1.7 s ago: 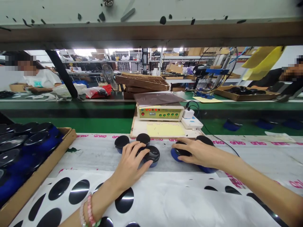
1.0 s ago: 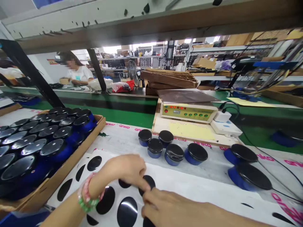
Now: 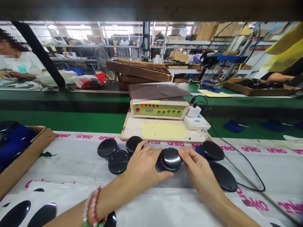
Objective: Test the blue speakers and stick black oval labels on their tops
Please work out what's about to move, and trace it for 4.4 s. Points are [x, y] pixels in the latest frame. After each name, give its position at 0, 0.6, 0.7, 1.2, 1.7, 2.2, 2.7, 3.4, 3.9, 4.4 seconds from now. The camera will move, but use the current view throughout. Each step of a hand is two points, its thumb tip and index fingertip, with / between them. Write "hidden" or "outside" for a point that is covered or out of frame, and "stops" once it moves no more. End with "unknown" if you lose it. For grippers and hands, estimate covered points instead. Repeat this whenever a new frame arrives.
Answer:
blue speaker: [119, 162] [119, 162] [119, 162] [119, 162] [119, 162] [119, 162] [119, 162] [119, 162] [119, 162] [119, 169]
blue speaker: [169, 161] [168, 163] [169, 163] [168, 163] [169, 163] [169, 163] [173, 158] [156, 152] stops
black oval label: [171, 157] [170, 161] [171, 161] [170, 161] [170, 162] [170, 162] [177, 153] [157, 148] stops
black oval label: hidden hidden hidden hidden hidden hidden outside outside [107, 199] [115, 163]
white label backing sheet: [156, 209] [156, 209] [156, 209] [156, 209] [156, 209] [156, 209] [156, 209] outside outside [111, 222]
left hand: [174, 176]/[166, 155] [172, 176]/[167, 157] [172, 176]/[167, 157] [172, 177]/[167, 156] [171, 176]/[167, 156] [170, 175]/[167, 157] [169, 157]/[162, 123] [83, 203]/[89, 196] [82, 202]/[88, 195] [125, 179]/[120, 152]
right hand: [180, 149]/[180, 158] [176, 150]/[179, 161] [176, 151]/[180, 161] [177, 153]/[180, 162] [176, 154]/[180, 162] [171, 154]/[176, 148] [178, 148]/[172, 147] outside outside [125, 148]/[132, 155]

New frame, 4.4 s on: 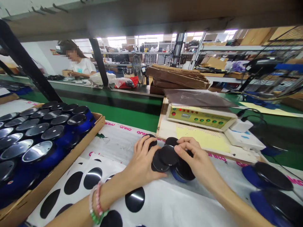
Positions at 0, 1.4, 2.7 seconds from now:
black oval label: [168, 155] [160, 158] hidden
left hand: [165, 174]/[162, 148] [168, 178]/[162, 150] [173, 172]/[182, 151]
right hand: [175, 144]/[178, 153] [169, 151]/[170, 156] [274, 213]/[256, 190]

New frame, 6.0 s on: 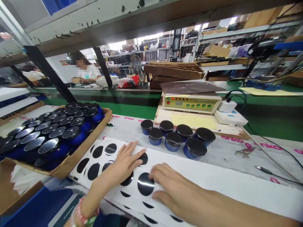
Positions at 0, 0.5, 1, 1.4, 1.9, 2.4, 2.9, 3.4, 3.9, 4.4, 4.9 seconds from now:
black oval label: [146, 183] [147, 144] [148, 120] [146, 124] [151, 117] [149, 118] [146, 124] stops
white label backing sheet: [189, 180] [185, 174] [143, 158] stops
left hand: [137, 160]/[144, 151] [148, 163]/[156, 153] [149, 135]/[149, 121] [150, 134]/[149, 123] [143, 128]/[147, 128] [141, 123]/[146, 123] [149, 134]/[148, 122] stops
right hand: [157, 198]/[151, 189] [157, 199]/[155, 196] [148, 113]/[154, 118] [147, 117]/[151, 121] [151, 112]/[155, 117] [149, 113]/[154, 118] [148, 118]/[152, 122] [148, 119]/[151, 123] [148, 120]/[152, 123] [149, 120]/[152, 123] [149, 121]/[155, 120]

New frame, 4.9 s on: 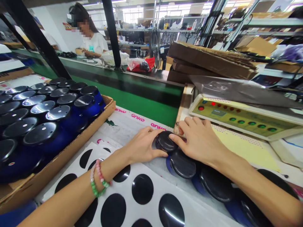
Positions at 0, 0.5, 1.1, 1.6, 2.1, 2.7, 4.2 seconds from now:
blue speaker: [256, 211] [256, 211] [256, 211] [263, 217] [267, 221] [270, 223] outside
black oval label: [171, 211] [166, 216] outside outside outside outside outside
white label backing sheet: [156, 201] [156, 201] [156, 201] [156, 201] [156, 201] [156, 201] outside
left hand: [169, 156]/[166, 133] [167, 152]/[180, 142] [191, 165]/[204, 149] outside/[246, 196] outside/[252, 198] outside/[253, 199] [156, 205]/[144, 209]
right hand: [173, 135]/[181, 135] outside outside outside outside [302, 226]/outside unknown

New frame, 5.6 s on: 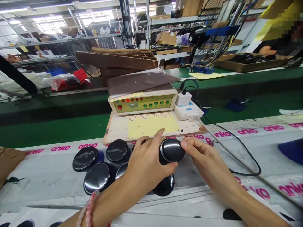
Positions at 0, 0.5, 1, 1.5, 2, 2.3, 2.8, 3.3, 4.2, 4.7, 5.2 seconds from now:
blue speaker: [87, 159] [87, 159] [87, 159] [87, 159] [87, 159] [87, 159] [93, 158] [90, 164] [90, 163] [28, 132] hidden
blue speaker: [118, 152] [118, 152] [118, 152] [118, 152] [118, 152] [118, 152] [115, 150] [110, 150] [106, 152] [40, 123] [50, 130]
blue speaker: [144, 150] [144, 150] [144, 150] [144, 150] [144, 150] [144, 150] [144, 149] [144, 145] [92, 107] [66, 126] hidden
blue speaker: [169, 153] [170, 152] [170, 152] [170, 152] [168, 153] [168, 153] hidden hidden [103, 114] [75, 128] hidden
left hand: [172, 162]/[166, 129] [172, 161]/[167, 132] [172, 161]/[168, 132] [172, 161]/[167, 132] [156, 154]/[150, 127] [102, 166]/[106, 139] [118, 164]/[117, 140] [112, 161]/[112, 136] [105, 168]/[114, 137] [40, 128]/[44, 121] [53, 135]/[62, 119]
right hand: [182, 140]/[182, 150] [180, 142]/[181, 151] [179, 144]/[182, 151] [177, 143]/[187, 145] [179, 141]/[173, 139] [169, 163]/[155, 140] [138, 165]/[137, 141] [145, 159]/[133, 138] [86, 119]/[75, 99] [57, 127]/[60, 121] unknown

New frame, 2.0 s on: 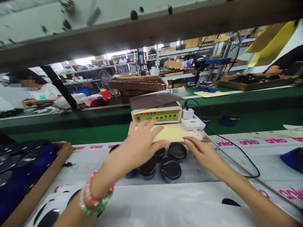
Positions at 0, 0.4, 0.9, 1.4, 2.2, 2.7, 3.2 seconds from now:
blue speaker: [114, 150] [114, 150] [120, 153] [118, 157] [118, 155] [75, 133] hidden
blue speaker: [138, 150] [138, 150] [136, 147] [134, 147] [131, 147] [84, 127] [94, 131]
blue speaker: [160, 153] [160, 153] [156, 149] [156, 147] [121, 117] [98, 130] hidden
blue speaker: [177, 151] [177, 151] hidden hidden [132, 121] [107, 131] hidden
left hand: [167, 143]/[163, 129] [129, 156]/[130, 140] [140, 156]/[137, 142] [137, 152]/[134, 139] [133, 156]/[135, 139] [84, 130]/[86, 126] [96, 134]/[101, 124]
right hand: [183, 141]/[180, 142] [176, 157]/[166, 142] [154, 155]/[153, 143] [159, 155]/[149, 141] [122, 124]/[115, 111] [97, 130]/[98, 126] unknown

